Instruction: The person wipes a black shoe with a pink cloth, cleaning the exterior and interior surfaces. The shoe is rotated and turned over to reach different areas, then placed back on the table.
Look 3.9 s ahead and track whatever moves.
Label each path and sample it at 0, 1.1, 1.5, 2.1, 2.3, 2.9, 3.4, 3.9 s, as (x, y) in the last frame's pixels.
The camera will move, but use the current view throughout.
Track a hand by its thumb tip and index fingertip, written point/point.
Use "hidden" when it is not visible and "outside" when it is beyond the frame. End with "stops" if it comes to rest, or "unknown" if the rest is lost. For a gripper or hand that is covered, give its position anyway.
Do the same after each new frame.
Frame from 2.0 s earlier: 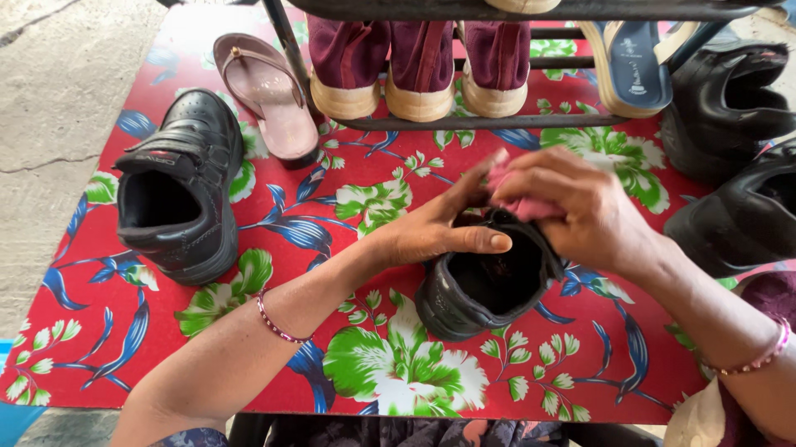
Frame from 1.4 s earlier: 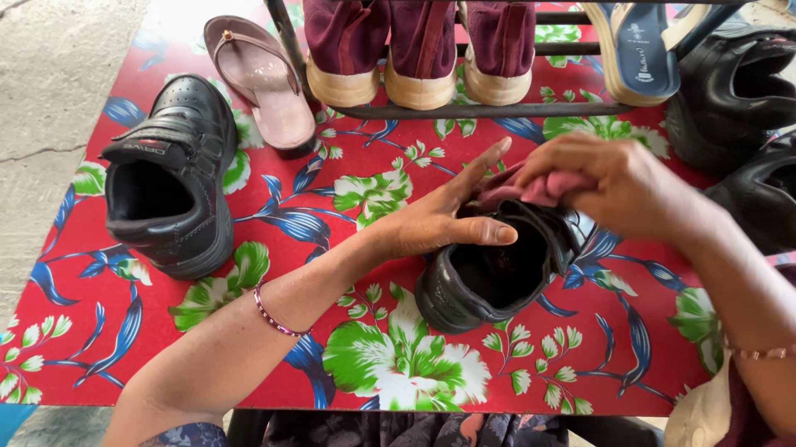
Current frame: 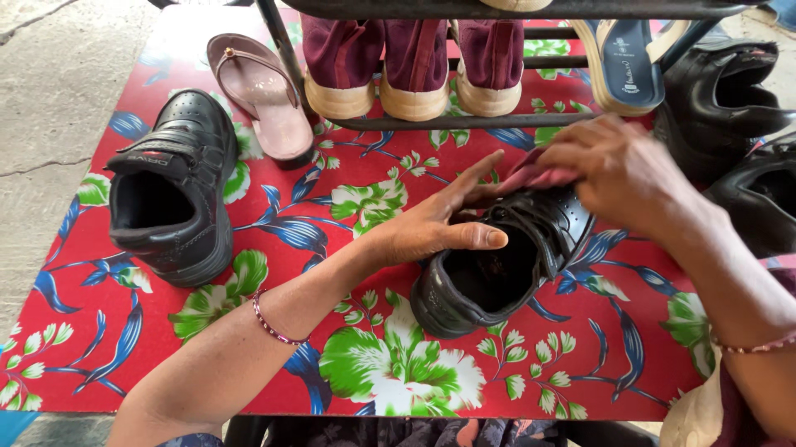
pink cloth: (537, 175) (524, 194) (528, 196) (544, 173) (534, 168) (532, 193) (555, 181) (546, 176)
right hand: (576, 176)/(537, 158) (549, 201)/(519, 189) (549, 201)/(514, 186) (588, 178)/(543, 159) (580, 185)/(534, 155) (576, 192)/(526, 185) (572, 182)/(548, 176) (561, 183)/(537, 172)

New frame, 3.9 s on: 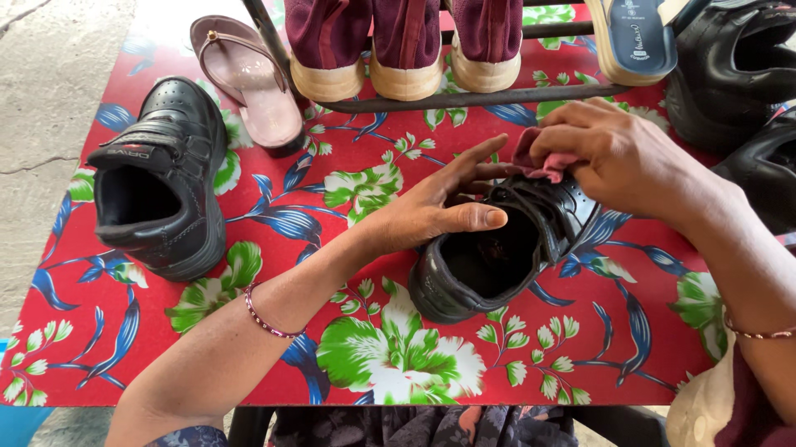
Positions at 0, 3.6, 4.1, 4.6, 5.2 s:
black velcro shoe: (511, 238) (495, 255) (495, 255) (495, 255) (518, 212)
pink cloth: (541, 159) (532, 166) (542, 164) (519, 167) (556, 105)
right hand: (556, 165)/(531, 155) (530, 202)/(532, 171) (535, 201)/(536, 169) (528, 179)/(517, 163) (586, 115)/(567, 91)

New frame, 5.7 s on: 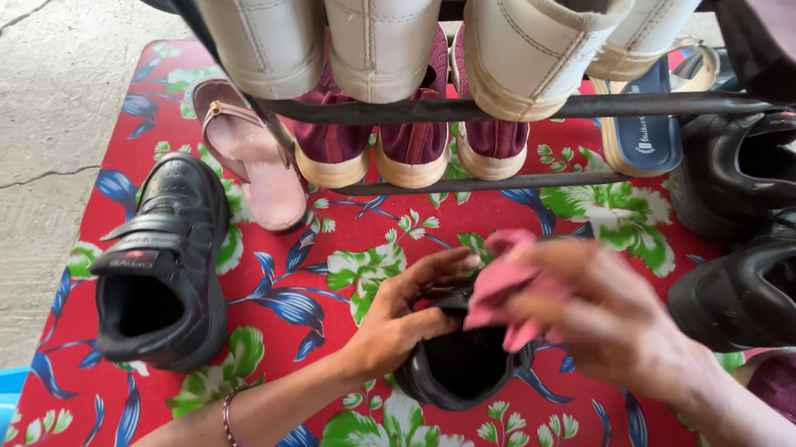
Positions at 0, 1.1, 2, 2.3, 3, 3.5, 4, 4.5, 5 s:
black velcro shoe: (473, 341) (492, 310) (475, 302) (481, 284) (487, 276) (480, 283) (481, 281) (480, 279) (480, 316)
pink cloth: (512, 288) (549, 267) (545, 295) (464, 377) (451, 343) (511, 323) (496, 334) (474, 348) (538, 243)
left hand: (448, 319)/(468, 251) (442, 311)/(465, 269) (413, 285)/(437, 244) (412, 280)/(429, 239) (423, 287)/(438, 240) (419, 293)/(437, 242) (416, 292)/(434, 242) (418, 292)/(434, 243) (438, 317)/(454, 271)
right hand: (556, 303)/(525, 288) (567, 295)/(544, 269) (573, 317)/(540, 311) (499, 415)/(454, 404) (453, 395)/(408, 369) (534, 371)/(490, 370) (515, 359)/(489, 360) (493, 392)/(460, 392) (570, 262)/(536, 237)

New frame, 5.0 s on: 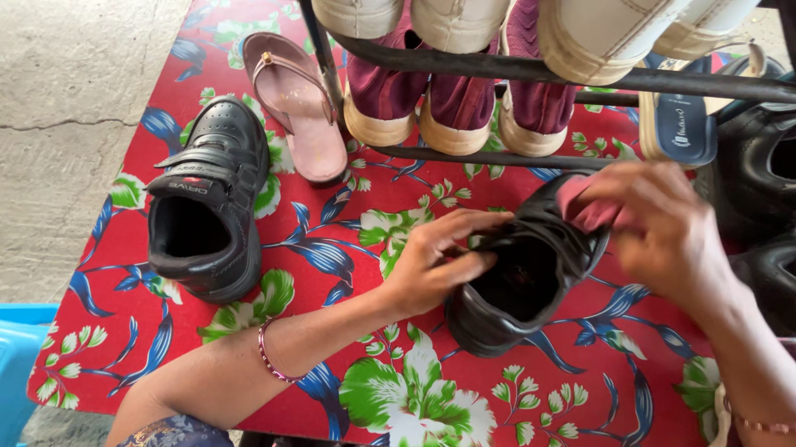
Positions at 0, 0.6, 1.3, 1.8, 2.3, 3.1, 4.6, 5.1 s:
black velcro shoe: (529, 263) (540, 265) (527, 264) (515, 282) (467, 289) (458, 295) (447, 316) (459, 322)
pink cloth: (591, 205) (582, 189) (544, 265) (542, 261) (555, 264) (505, 279) (493, 312) (487, 315)
left hand: (487, 261)/(508, 220) (534, 384)/(570, 387) (496, 238)/(500, 206) (522, 286)/(524, 216) (466, 203)/(499, 223) (470, 215)/(475, 245) (488, 227)/(472, 257) (509, 257)/(466, 277)
right hand: (619, 226)/(592, 197) (591, 228)/(559, 201) (580, 278)/(552, 261) (558, 292)/(535, 267) (575, 302)/(562, 288) (529, 340)/(496, 329) (515, 357)/(476, 337) (522, 355)/(503, 358)

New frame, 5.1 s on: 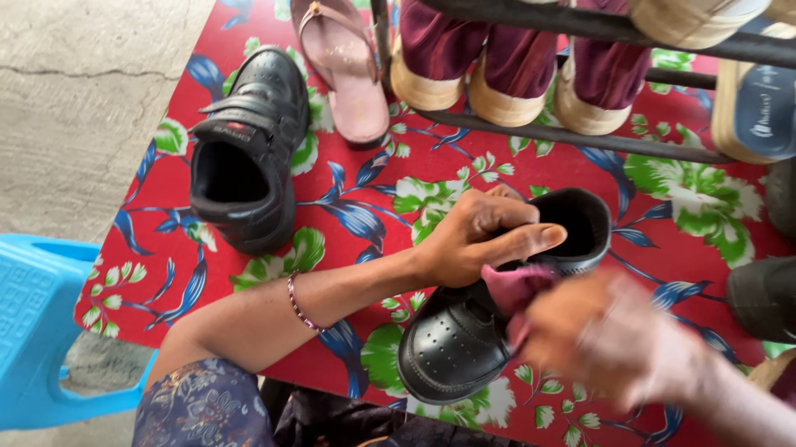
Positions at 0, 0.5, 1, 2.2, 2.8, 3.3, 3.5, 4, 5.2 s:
black velcro shoe: (491, 298) (513, 317) (512, 317) (536, 283) (562, 228) (574, 189) (583, 194) (581, 196) (579, 204)
pink cloth: (520, 296) (565, 200) (587, 199) (599, 230) (563, 277) (581, 217) (704, 183) (638, 198) (636, 181)
left hand: (552, 234)/(502, 254) (562, 315)/(553, 294) (558, 316)/(545, 295) (541, 241)/(565, 209) (548, 226)/(531, 207) (539, 234)/(539, 210) (543, 236)/(550, 204) (544, 236)/(551, 200) (547, 240)/(545, 216)
right hand: (554, 339)/(534, 340) (604, 203)/(589, 183) (614, 214)/(595, 214) (602, 265)/(588, 242) (552, 322)/(527, 306) (594, 253)/(586, 232) (691, 202)/(674, 183) (646, 222)/(639, 176) (669, 209)/(653, 153)

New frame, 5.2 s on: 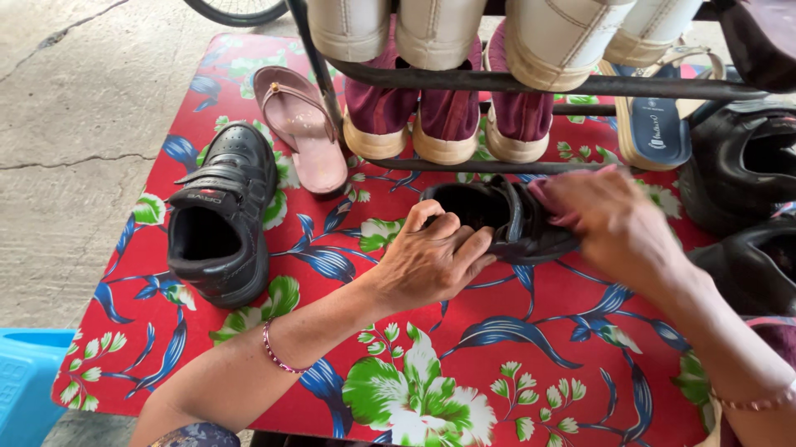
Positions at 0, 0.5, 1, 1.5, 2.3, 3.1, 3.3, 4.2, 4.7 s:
black velcro shoe: (512, 221) (519, 234) (538, 244) (544, 241) (530, 214) (515, 215) (511, 217) (545, 280) (552, 289)
pink cloth: (560, 196) (535, 213) (538, 319) (517, 254) (510, 280) (575, 172) (557, 186) (554, 237) (539, 245)
left hand: (493, 256)/(486, 235) (499, 268)/(485, 253) (502, 267)/(488, 253) (486, 264)/(502, 229) (501, 266)/(513, 243) (487, 266)/(504, 255) (491, 272)/(504, 258) (517, 349)/(541, 342) (516, 352)/(555, 353)
right hand: (591, 217)/(566, 172) (567, 246)/(540, 199) (576, 335)/(529, 310) (508, 332)/(479, 304) (549, 296)/(537, 267) (596, 201)/(577, 158) (585, 221)/(557, 179) (572, 251)/(532, 232) (563, 249)/(524, 234)

